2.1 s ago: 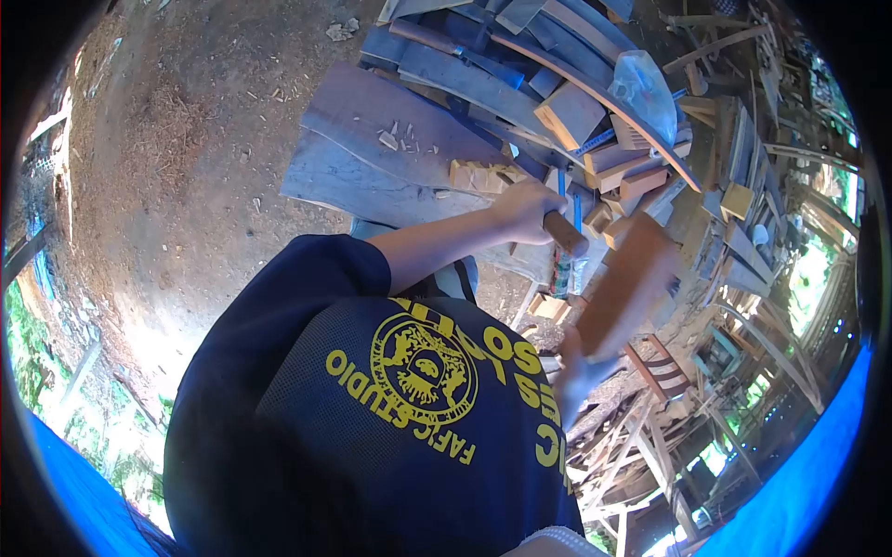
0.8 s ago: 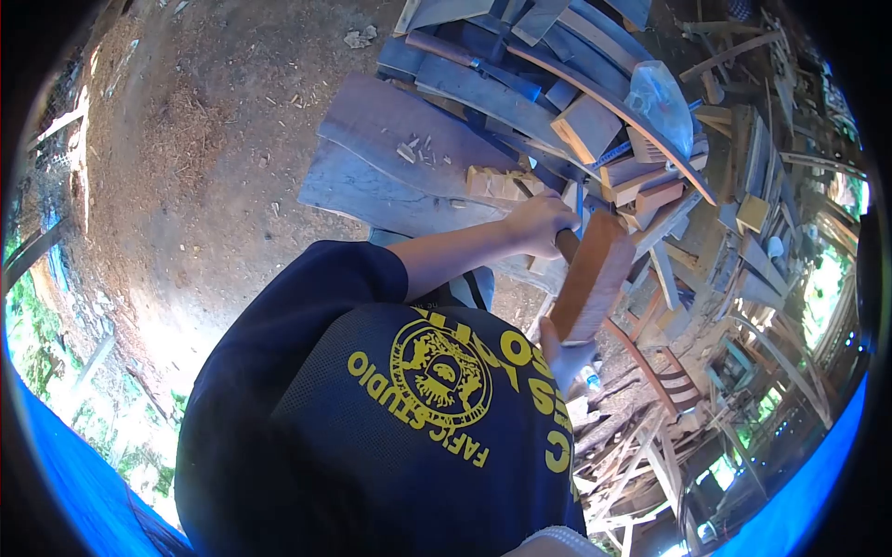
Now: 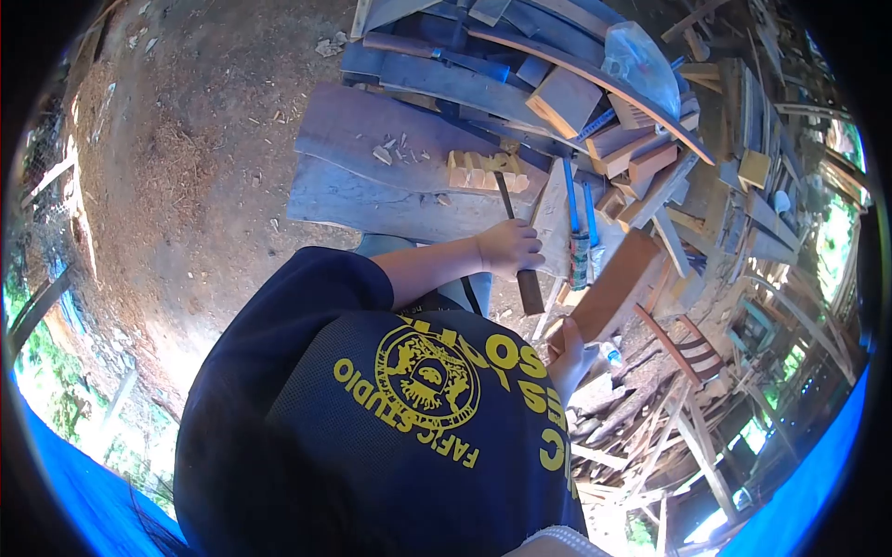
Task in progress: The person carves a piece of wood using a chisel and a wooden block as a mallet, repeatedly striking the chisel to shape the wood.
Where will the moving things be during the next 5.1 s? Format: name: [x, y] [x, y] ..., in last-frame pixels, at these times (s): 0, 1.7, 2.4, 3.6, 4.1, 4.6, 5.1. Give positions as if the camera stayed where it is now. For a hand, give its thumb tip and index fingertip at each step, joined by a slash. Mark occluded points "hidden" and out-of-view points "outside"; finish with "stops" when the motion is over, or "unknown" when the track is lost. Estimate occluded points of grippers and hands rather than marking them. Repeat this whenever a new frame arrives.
wooden-handled chisel: [519, 246] [541, 218] [544, 182] [520, 197] [523, 238] [515, 228] [513, 232]
wooden block mallet: [610, 290] [673, 425] [586, 232] [715, 275] [660, 282] [641, 282] [634, 278]
left hand: [521, 270]/[530, 262] [539, 235]/[549, 222] [565, 199]/[557, 188] [527, 209]/[530, 202] [528, 258]/[541, 247] [515, 244]/[533, 228] [513, 250]/[527, 235]
right hand: [568, 323]/[584, 319] [589, 414]/[596, 430] [563, 310]/[579, 287] [648, 313]/[660, 285] [621, 316]/[615, 323] [609, 315]/[602, 319] [598, 314]/[600, 306]

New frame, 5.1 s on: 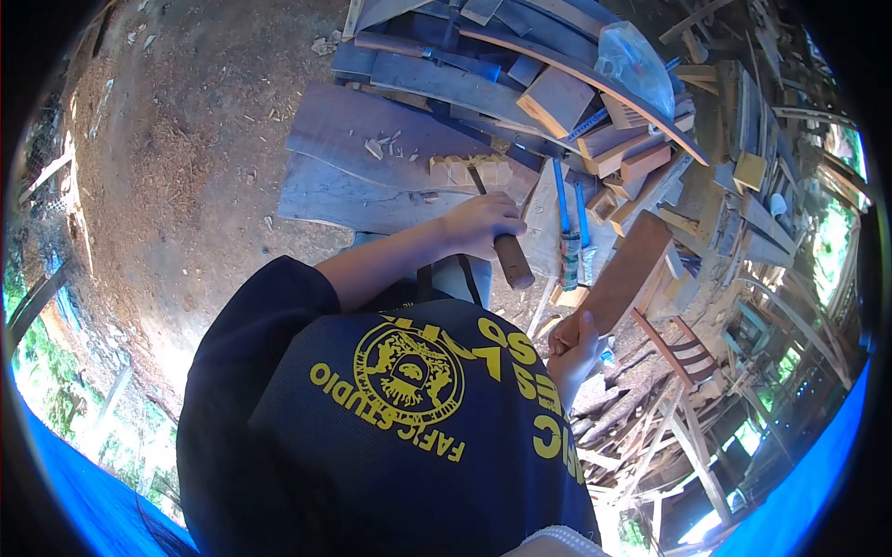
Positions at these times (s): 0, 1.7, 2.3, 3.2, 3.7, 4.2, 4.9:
wooden-handled chisel: [499, 231] [508, 213] [500, 200] stops
wooden block mallet: [622, 278] [712, 440] [725, 410] [696, 324] [738, 415] [653, 459] [580, 262]
left hand: [499, 249]/[513, 235] [509, 231]/[520, 212] [515, 219]/[512, 204] stops
right hand: [584, 314]/[587, 306] [595, 427]/[615, 434] [629, 390]/[655, 357] [562, 340]/[557, 313] [596, 318]/[633, 298] [568, 356]/[578, 346] [525, 320]/[554, 292]

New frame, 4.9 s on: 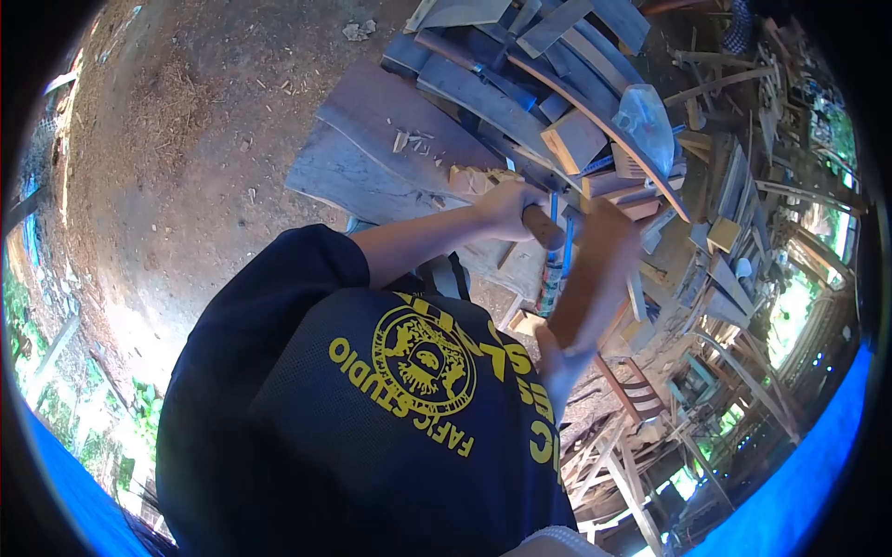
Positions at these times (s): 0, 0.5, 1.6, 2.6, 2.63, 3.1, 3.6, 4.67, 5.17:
wooden block mallet: [592, 278] [625, 296] [578, 276] [561, 257] [563, 259] [559, 253] [554, 254] [617, 329] [556, 240]
left hand: [534, 230]/[535, 215] [538, 233]/[530, 219] [540, 244]/[543, 228] [544, 242]/[545, 225] [547, 241]/[547, 224] [546, 243]/[546, 224] [550, 237]/[543, 219] [539, 243]/[538, 224] [534, 245]/[540, 228]
right hand: [540, 322]/[563, 303] [550, 332]/[578, 314] [524, 311]/[550, 279] [527, 298]/[557, 286] [531, 302]/[562, 289] [517, 287]/[557, 273] [517, 285]/[558, 267] [531, 336]/[561, 296] [524, 261]/[540, 256]

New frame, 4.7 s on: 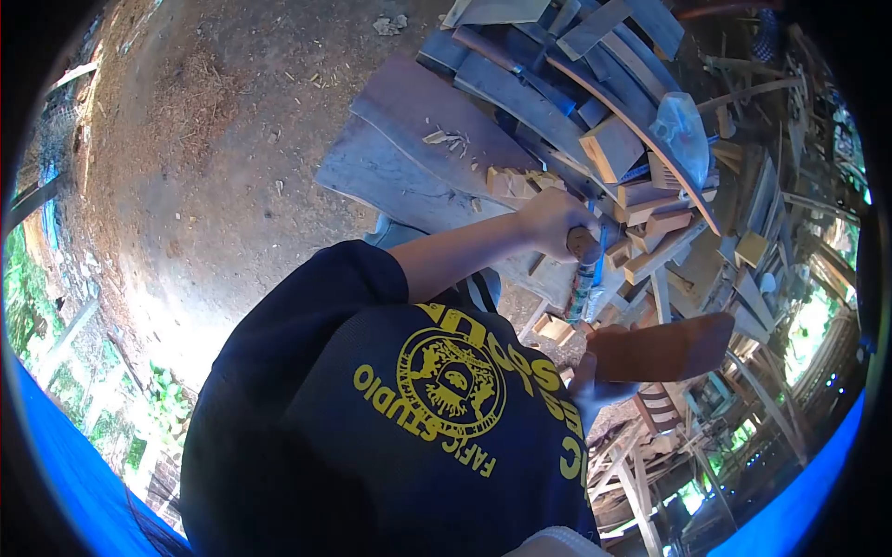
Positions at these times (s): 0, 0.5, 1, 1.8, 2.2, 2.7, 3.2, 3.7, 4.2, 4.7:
wooden-handled chisel: [567, 228] [567, 237] [551, 219] [559, 225] [552, 243] [500, 249] [534, 266] [551, 254] stops
wooden block mallet: [655, 351] [591, 248] [566, 241] stops
left hand: [578, 254]/[578, 234] [573, 256]/[581, 239] [537, 216]/[552, 199] [526, 157]/[517, 169] stops
right hand: [569, 352]/[603, 314] [557, 269]/[573, 264] [607, 235]/[596, 224] [552, 261]/[551, 238] [550, 288]/[549, 247] [481, 274]/[484, 252] [531, 290]/[544, 263] [549, 278]/[558, 251] stops

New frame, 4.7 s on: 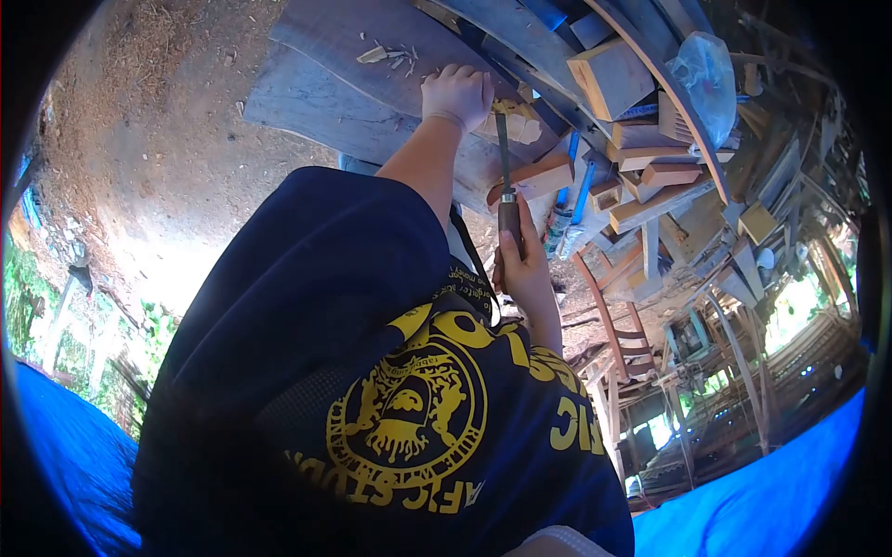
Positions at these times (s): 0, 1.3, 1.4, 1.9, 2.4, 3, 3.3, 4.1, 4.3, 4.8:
wooden-handled chisel: [507, 203] [514, 197] [515, 195] [528, 188] [519, 146] [524, 189] [519, 192] [504, 202] stops
right hand: [503, 234]/[519, 197] [515, 231]/[528, 193] [516, 230]/[527, 194] [530, 214]/[536, 184] [526, 158]/[511, 168] [527, 212]/[531, 187] [519, 217]/[529, 190] [503, 228]/[515, 197] stops

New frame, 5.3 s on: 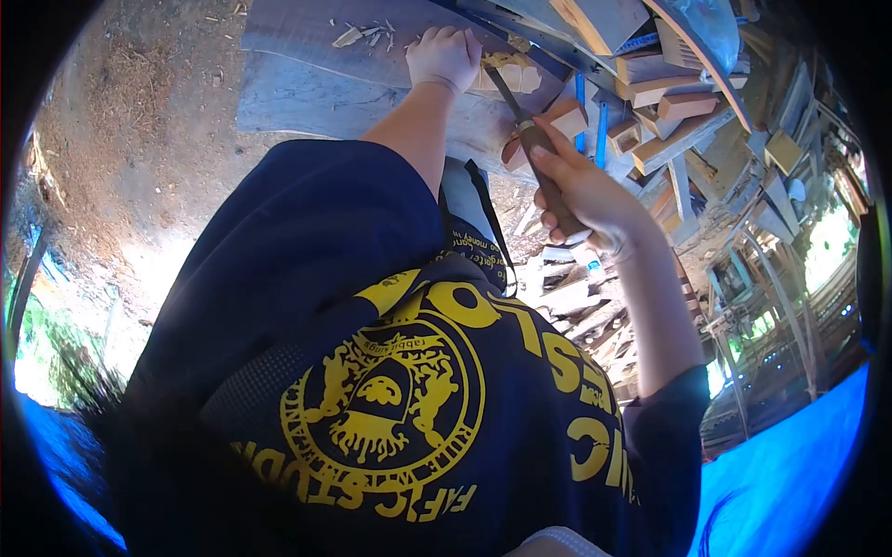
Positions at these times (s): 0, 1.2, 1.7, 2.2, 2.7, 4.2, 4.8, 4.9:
wooden-handled chisel: [530, 135] [575, 111] [578, 94] [573, 116] [565, 123] [552, 132] [552, 139] [557, 138]
wooden block mallet: [556, 125] [549, 125] [611, 158] [705, 243] [704, 278] [700, 248] [617, 178] [620, 199]
left hand: [468, 33]/[458, 48] [603, 135]/[593, 128] [599, 106]/[591, 108] [592, 141]/[596, 122] [592, 155]/[593, 133] [588, 164]/[588, 130] [588, 168]/[590, 138] [587, 172]/[586, 139]
right hand: [535, 154]/[536, 135] [513, 142]/[563, 158] [582, 218]/[610, 187] [626, 363]/[701, 337] [600, 375]/[701, 349] [602, 323]/[669, 292] [558, 263]/[612, 232] [564, 295]/[604, 238]

